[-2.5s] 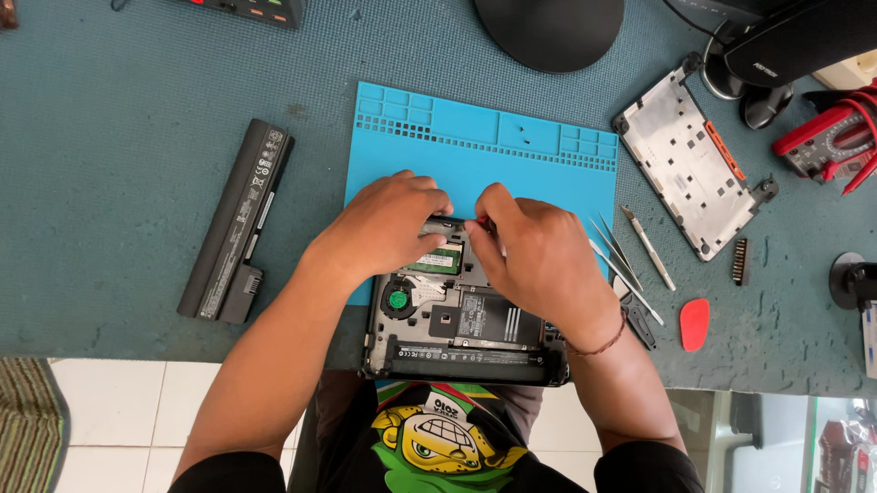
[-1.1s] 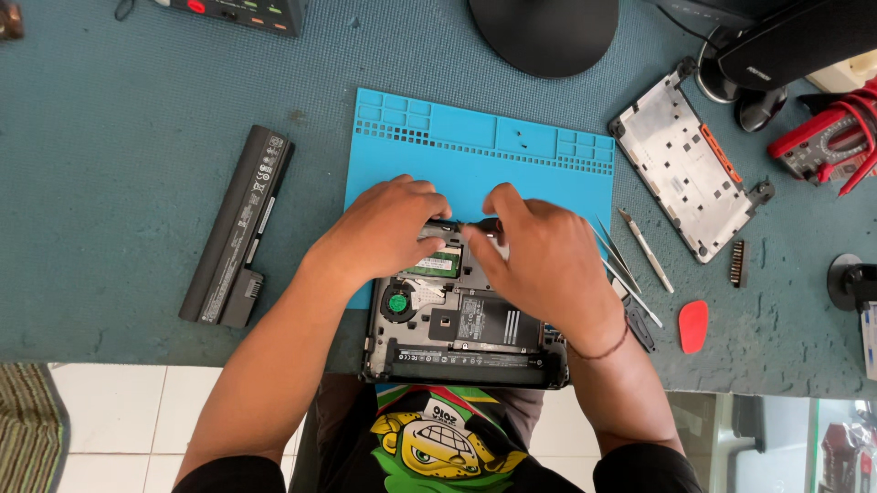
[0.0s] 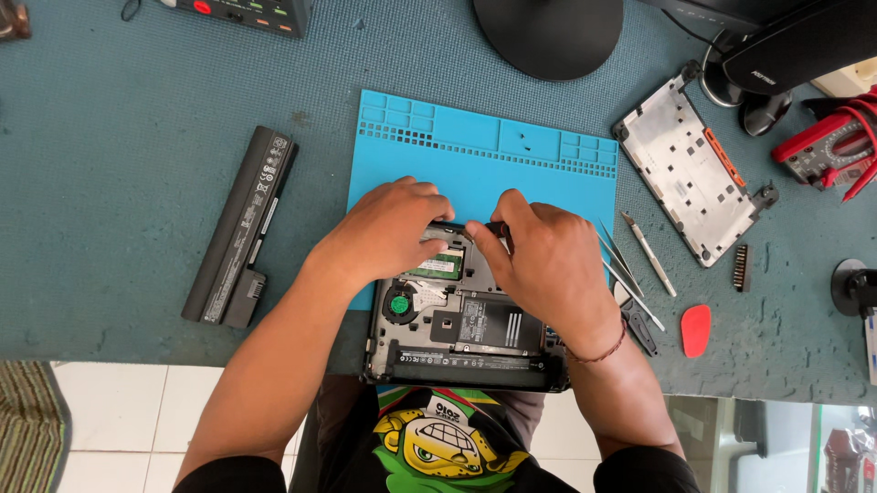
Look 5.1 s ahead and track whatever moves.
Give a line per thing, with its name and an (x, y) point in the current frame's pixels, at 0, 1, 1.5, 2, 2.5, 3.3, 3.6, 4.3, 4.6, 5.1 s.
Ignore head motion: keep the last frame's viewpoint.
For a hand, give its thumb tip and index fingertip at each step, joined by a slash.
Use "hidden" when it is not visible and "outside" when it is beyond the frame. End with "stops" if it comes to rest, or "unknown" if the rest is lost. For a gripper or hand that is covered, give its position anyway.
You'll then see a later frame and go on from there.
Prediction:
black and red screwdriver: (493, 229) (548, 228) (539, 231) stops
left hand: (439, 246)/(445, 221) (490, 228)/(503, 220) (501, 218)/(507, 212) (498, 214)/(506, 207) (498, 218)/(501, 205) (498, 219)/(490, 213) (485, 203)/(485, 212) (499, 202)/(500, 216) (499, 206)/(503, 212) (491, 206)/(498, 206)
right hand: (473, 225)/(506, 226) (574, 206)/(557, 220) (563, 211)/(545, 245) (533, 231)/(539, 217) (530, 232)/(542, 221) (530, 232)/(542, 223) (532, 235)/(540, 222) (529, 231)/(532, 221) (529, 230)/(530, 221) (536, 231)/(535, 222)

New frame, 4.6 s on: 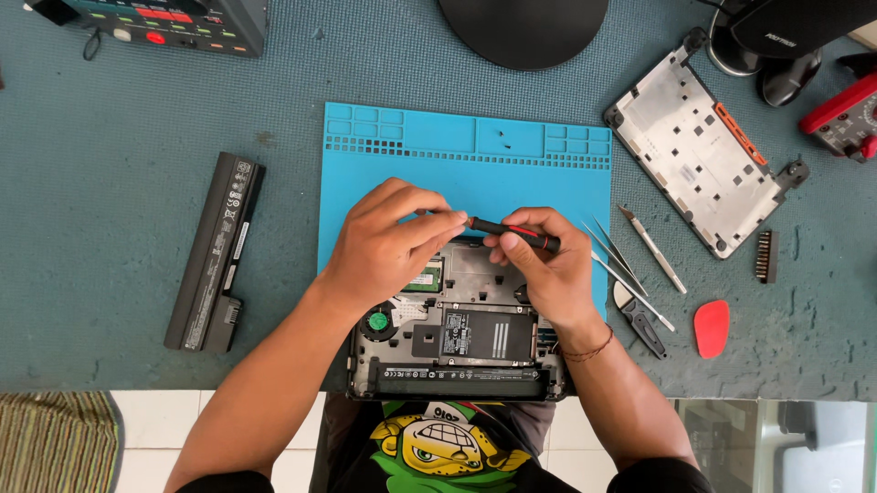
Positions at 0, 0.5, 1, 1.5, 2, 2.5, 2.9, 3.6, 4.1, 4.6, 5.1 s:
black and red screwdriver: (504, 230) (509, 232) (514, 228) (508, 244) (508, 244) (504, 246) (413, 240) (353, 246) (361, 245) (368, 244) (349, 247)
left hand: (454, 219)/(459, 226) (446, 220)/(453, 219) (438, 221)/(432, 229) (452, 252)/(436, 248) (452, 250)/(433, 234) (380, 243)/(381, 210) (348, 251)/(353, 228) (357, 245)/(358, 229) stops
right hand: (502, 236)/(505, 226) (509, 237)/(509, 227) (527, 235)/(526, 225) (528, 248)/(515, 237) (534, 232)/(511, 247) (523, 253)/(521, 238) (417, 243)/(428, 226) (361, 247)/(335, 217) (362, 265)/(298, 234) (344, 236)/(385, 247) (335, 249)/(333, 232)

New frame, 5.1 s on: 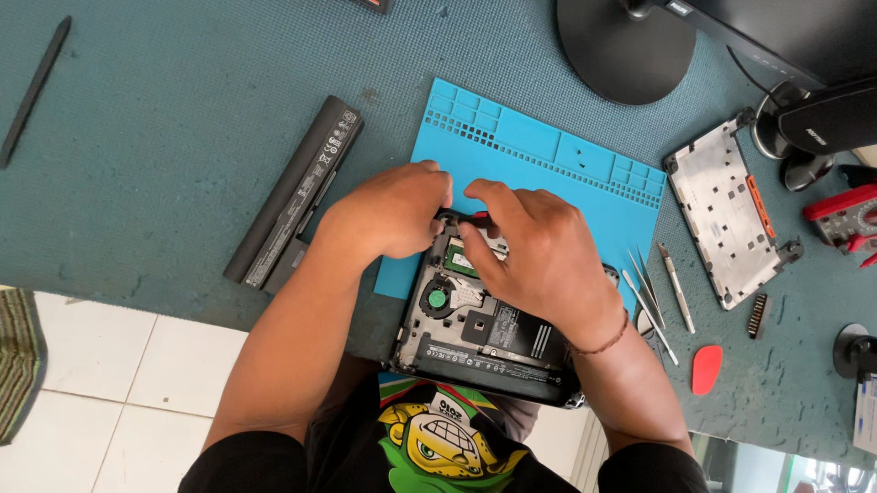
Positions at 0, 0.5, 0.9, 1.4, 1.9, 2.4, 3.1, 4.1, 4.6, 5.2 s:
black and red screwdriver: (480, 219) (476, 220) (475, 220) (476, 217) (486, 220) (483, 216) (482, 217) (478, 221) (486, 219) (555, 237)
right hand: (463, 218)/(469, 201) (467, 224)/(466, 206) (469, 224)/(470, 211) (473, 220)/(482, 211) (470, 211)/(500, 216) (461, 217)/(497, 215) (463, 208)/(496, 213) (471, 228)/(479, 215) (471, 225)/(488, 216) (556, 234)/(568, 229)

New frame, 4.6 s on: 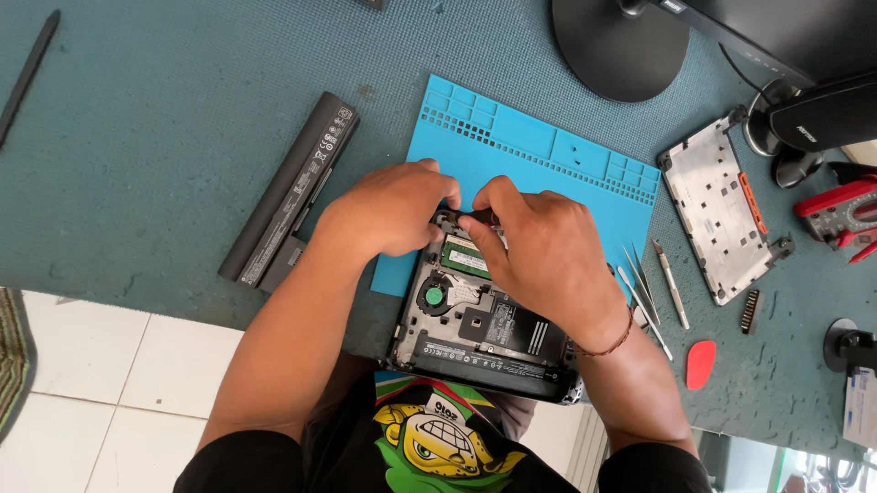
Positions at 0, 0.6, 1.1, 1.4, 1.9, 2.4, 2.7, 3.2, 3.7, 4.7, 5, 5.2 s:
black and red screwdriver: (482, 216) (551, 235) (587, 242) (584, 241) (588, 232) (582, 238) (581, 240) (591, 237) (578, 244) (590, 239) stops
left hand: (437, 234)/(443, 208) (437, 218)/(437, 205) (448, 218)/(439, 210) (470, 206)/(474, 190) (562, 236)/(572, 230) (554, 224)/(559, 227) (561, 222)/(566, 225) (555, 219)/(553, 207) (553, 223)/(559, 219) (544, 217)/(551, 221) (539, 215)/(545, 221) (534, 219)/(540, 224)
right hand: (467, 223)/(485, 214) (552, 231)/(564, 226) (606, 233)/(604, 240) (602, 224)/(601, 235) (612, 224)/(604, 228) (582, 238)/(588, 230) (582, 238)/(581, 231) (603, 243)/(601, 235) (581, 244)/(580, 239) (606, 242)/(599, 243) (597, 243)/(596, 242) (599, 245)/(597, 243)

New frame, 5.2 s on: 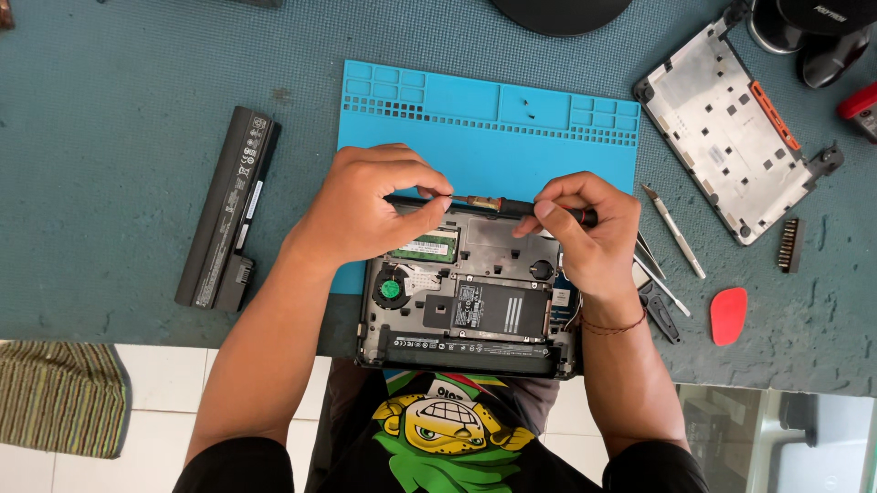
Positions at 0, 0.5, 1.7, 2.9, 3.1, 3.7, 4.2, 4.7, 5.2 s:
black and red screwdriver: (522, 208) (524, 208) (522, 205) (528, 275) (522, 277) (504, 281) (511, 284) (504, 280) (497, 277)
left hand: (444, 193)/(448, 198) (442, 196)/(450, 199) (419, 172)/(434, 167) (476, 281)/(488, 263) (474, 281)/(486, 263) stops
right hand: (537, 206)/(534, 205) (541, 208)/(546, 200) (536, 206)/(555, 194) (533, 278)/(532, 248) (530, 279)/(521, 251) (520, 292)/(498, 282) (489, 275)/(518, 279) (498, 278)/(489, 277) (501, 281)/(508, 287)

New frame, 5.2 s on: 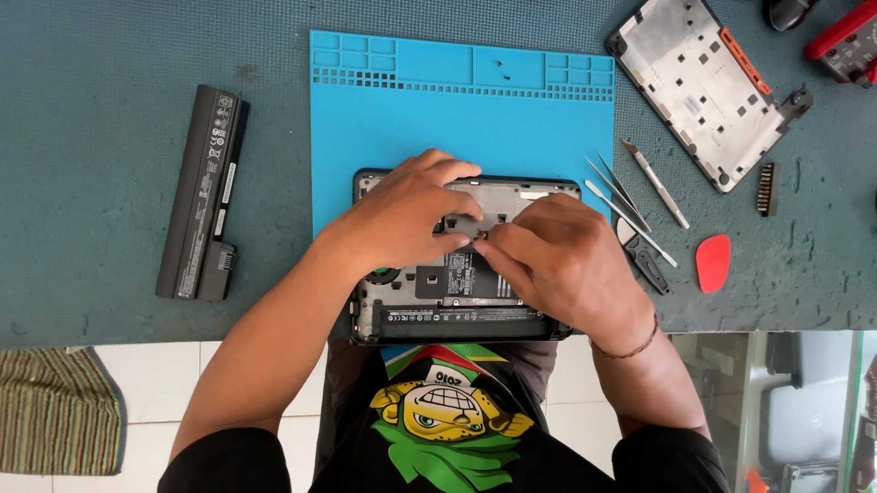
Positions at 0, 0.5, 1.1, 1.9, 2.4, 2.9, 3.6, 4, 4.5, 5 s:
black and red screwdriver: (485, 236) (500, 242) (497, 241) (504, 238) (501, 240) (496, 243) (511, 241) (511, 241) (505, 244) (494, 241)
right hand: (490, 239)/(498, 245) (492, 242)/(516, 242) (481, 244)/(492, 232) (479, 241)/(526, 232) (495, 256)/(512, 225) (504, 257)/(503, 232) (491, 241)/(534, 231) (491, 238)/(535, 230) (481, 241)/(531, 238) (500, 249)/(513, 238)

